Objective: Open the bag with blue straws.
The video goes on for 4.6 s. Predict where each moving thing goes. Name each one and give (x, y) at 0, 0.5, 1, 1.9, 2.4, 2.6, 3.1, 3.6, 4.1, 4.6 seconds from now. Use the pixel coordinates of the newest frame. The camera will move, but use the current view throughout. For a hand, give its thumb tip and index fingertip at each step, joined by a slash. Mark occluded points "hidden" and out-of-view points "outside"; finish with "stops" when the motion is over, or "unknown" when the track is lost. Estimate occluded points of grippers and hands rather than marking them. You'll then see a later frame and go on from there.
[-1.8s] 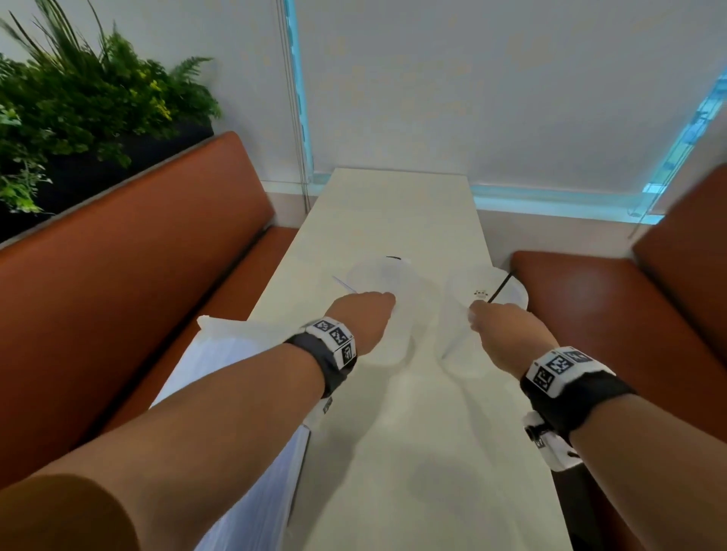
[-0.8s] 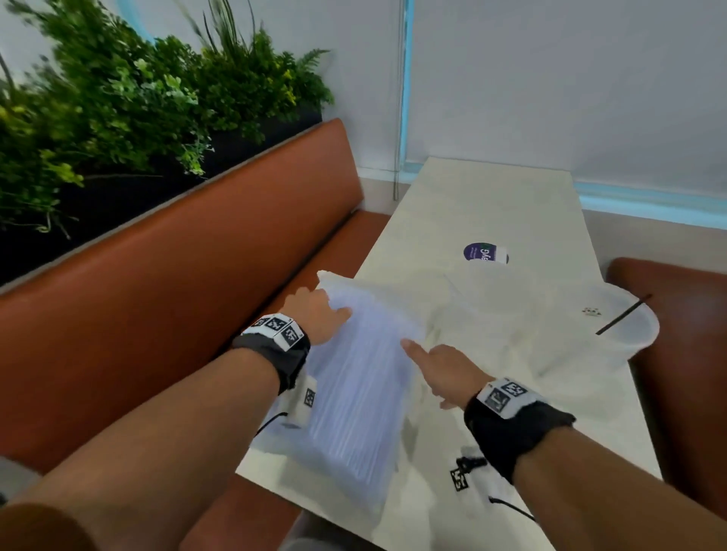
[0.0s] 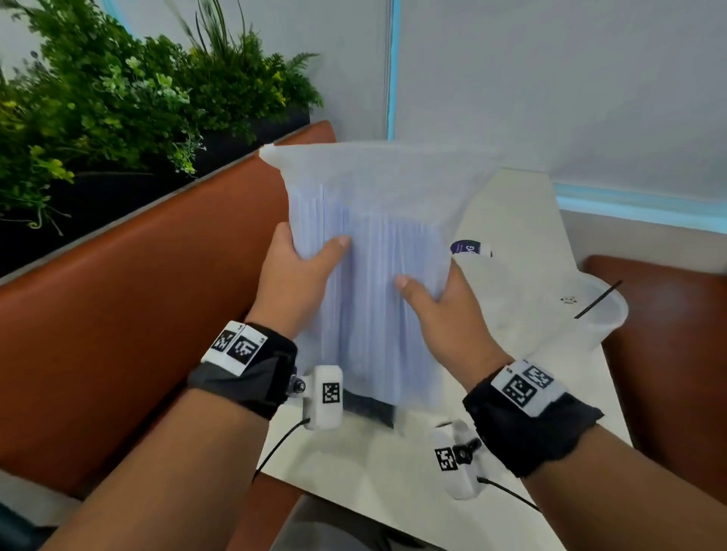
clear plastic bag of blue straws: (369, 278) (524, 376) (529, 367) (519, 376) (525, 349) (527, 346) (526, 360) (531, 365) (531, 359) (508, 379)
left hand: (344, 237)/(322, 226) (480, 291)/(444, 279) (471, 218)/(428, 191) (455, 235)/(466, 238) (425, 224)/(433, 231) (425, 223)/(434, 229) (505, 256)/(512, 236) (494, 257)/(497, 252) (518, 289)/(513, 292) (479, 305)/(493, 305)
right hand: (398, 275)/(408, 251) (626, 309)/(628, 287) (693, 278)/(698, 273) (483, 235)/(477, 235) (646, 255)/(647, 266) (682, 269)/(677, 279) (571, 262)/(584, 263) (561, 269)/(577, 292) (577, 243)/(580, 260) (531, 291)/(556, 319)

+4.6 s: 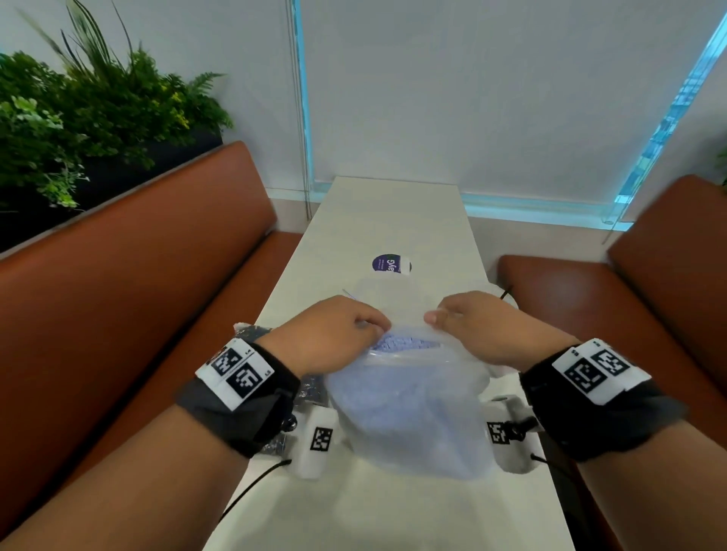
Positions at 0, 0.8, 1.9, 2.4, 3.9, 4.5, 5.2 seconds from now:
left hand: (378, 330)/(393, 328) (372, 340)/(388, 344) (372, 336)/(384, 309) (360, 337)/(358, 342) (411, 410)/(379, 314) (407, 443)/(397, 321) (406, 441)/(404, 323)
right hand: (425, 310)/(450, 334) (411, 326)/(428, 350) (442, 372)/(463, 339) (420, 401)/(437, 355) (440, 334)/(454, 360) (445, 324)/(446, 344) (429, 333)/(417, 346)

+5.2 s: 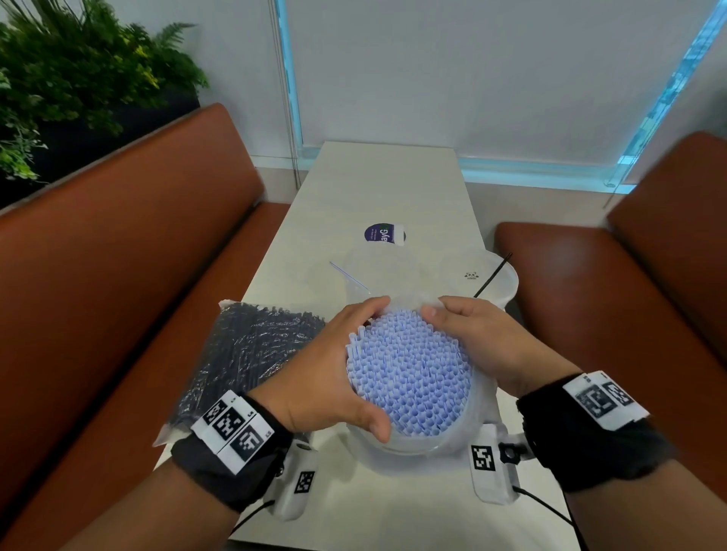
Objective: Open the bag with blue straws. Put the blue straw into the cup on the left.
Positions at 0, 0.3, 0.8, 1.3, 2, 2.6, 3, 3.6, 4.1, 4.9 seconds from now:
clear plastic bag of blue straws: (413, 386) (406, 391) (406, 391) (400, 378) (392, 357) (424, 427) (429, 439) (421, 446) (411, 433) (388, 422)
bunch of blue straws: hidden hidden hidden hidden hidden hidden hidden hidden (362, 367) (341, 328)
left hand: (396, 429)/(395, 297) (391, 442)/(392, 311) (403, 420)/(401, 342) (401, 404)/(386, 329) (399, 362)/(392, 326) (343, 423)/(321, 445) (395, 401)/(396, 369) (399, 393)/(401, 375) (342, 361)/(344, 344) (375, 334)/(379, 315)
right hand: (422, 307)/(410, 322) (431, 304)/(409, 321) (444, 309)/(443, 347) (418, 363)/(415, 331) (400, 382)/(425, 311) (399, 403)/(401, 350) (397, 393)/(404, 364) (420, 372)/(409, 376) (430, 367)/(413, 370) (424, 284)/(399, 303)

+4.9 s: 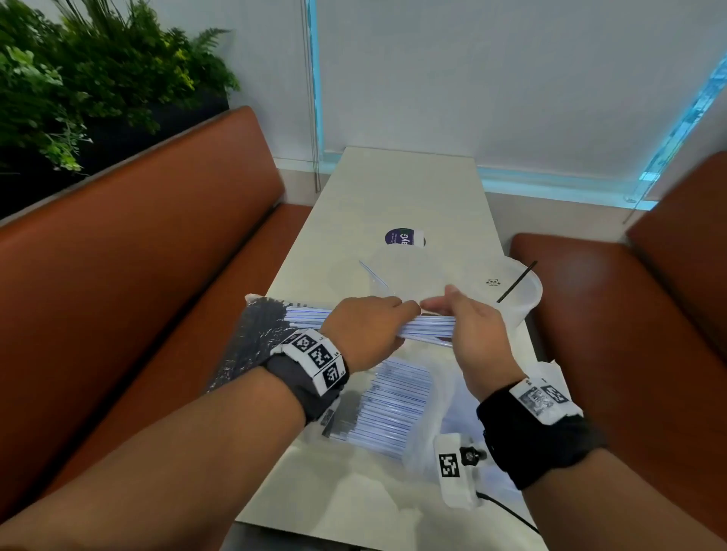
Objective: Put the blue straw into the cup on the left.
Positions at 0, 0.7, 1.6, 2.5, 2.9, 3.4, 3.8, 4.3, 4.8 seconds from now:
clear plastic bag of blue straws: (426, 415) (426, 415) (426, 415) (426, 415) (426, 415) (437, 427) (427, 415) (423, 409) (423, 409)
translucent plastic cup: (401, 278) hidden (397, 286) (378, 301) stops
bunch of blue straws: (373, 324) (387, 218) (333, 211) (371, 278) stops
bunch of blue straws: hidden hidden hidden hidden hidden hidden (403, 376) (347, 349) (360, 336)
left hand: (402, 333)/(407, 315) (423, 221)/(412, 223) (350, 182)/(348, 190) (394, 247)/(358, 210) (416, 354)/(414, 353) (424, 398)/(422, 386) (375, 365)/(383, 356) (302, 358)/(306, 348) (390, 341)/(395, 327)
right hand: (454, 286)/(428, 303) (450, 276)/(410, 285) (407, 306)/(409, 302) (389, 331)/(381, 318) (422, 370)/(447, 369) (432, 363)/(428, 347) (433, 358)/(423, 361) (451, 292)/(428, 309) (433, 293)/(411, 310)

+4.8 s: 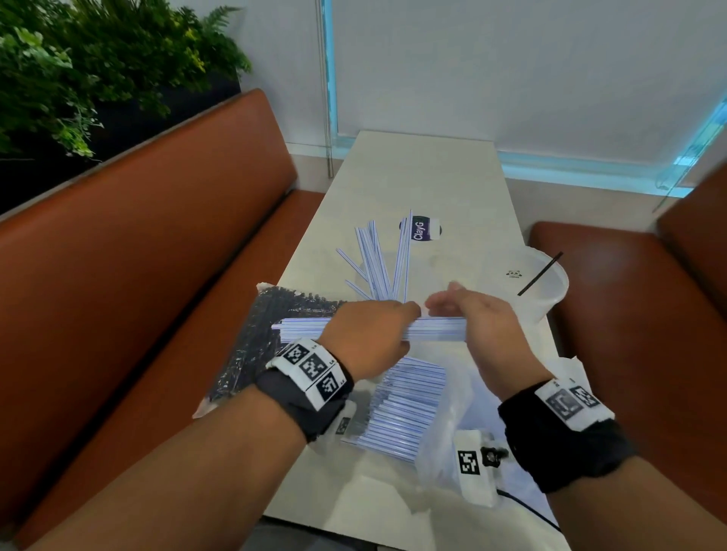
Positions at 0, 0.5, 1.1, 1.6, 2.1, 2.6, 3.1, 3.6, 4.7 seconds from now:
clear plastic bag of blue straws: (443, 415) (443, 415) (443, 415) (443, 415) (443, 415) (443, 415) (450, 434) (443, 419) (439, 410)
translucent plastic cup: (393, 290) (393, 290) (393, 290) (385, 311) (388, 312) stops
bunch of blue straws: (373, 329) (394, 212) (386, 207) (355, 228) (390, 261) hidden hidden hidden hidden
bunch of blue straws: hidden hidden hidden hidden hidden hidden hidden (425, 372) (399, 319)
left hand: (404, 335)/(410, 321) (432, 203)/(422, 196) (418, 209)/(406, 191) (372, 204)/(366, 207) (402, 256)/(364, 228) (402, 247)/(389, 236) (436, 397)/(428, 376) (401, 365)/(403, 359) (368, 328)/(372, 312)
right hand: (451, 286)/(428, 303) (481, 264)/(433, 277) (401, 297)/(417, 309) (399, 317)/(403, 319) (399, 316)/(405, 315) (426, 347)/(467, 354) (449, 359)/(463, 373) (446, 348)/(451, 352) (477, 275)/(447, 287)

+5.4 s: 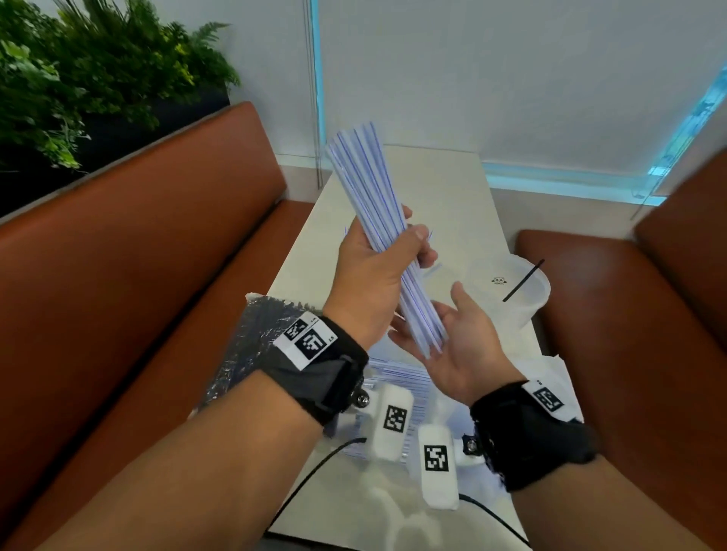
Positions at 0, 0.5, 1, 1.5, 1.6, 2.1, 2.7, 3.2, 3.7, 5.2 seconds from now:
clear plastic bag of blue straws: (434, 409) (434, 409) (434, 409) (434, 409) (434, 409) (434, 409) (437, 434) (432, 427) (435, 415) (427, 406)
bunch of blue straws: (389, 239) (380, 226) (309, 210) (384, 266) (386, 266) hidden hidden hidden hidden hidden
bunch of blue straws: hidden hidden hidden hidden hidden hidden hidden (415, 372) (346, 355) (368, 224)
left hand: (416, 227)/(403, 217) (408, 237)/(396, 227) (319, 184)/(309, 184) (385, 266)/(371, 262) (396, 283)/(368, 254) (370, 277)/(354, 260) (427, 401)/(411, 377) (397, 369)/(403, 360) (308, 346)/(313, 344) (398, 226)/(390, 222)
right hand: (460, 282)/(408, 302) (376, 322)/(389, 320) (392, 328)/(394, 300) (384, 325)/(397, 329) (385, 326)/(396, 325) (415, 324)/(436, 326) (444, 359)/(452, 366) (435, 352)/(427, 346) (437, 341)/(449, 365) (428, 276)/(387, 297)

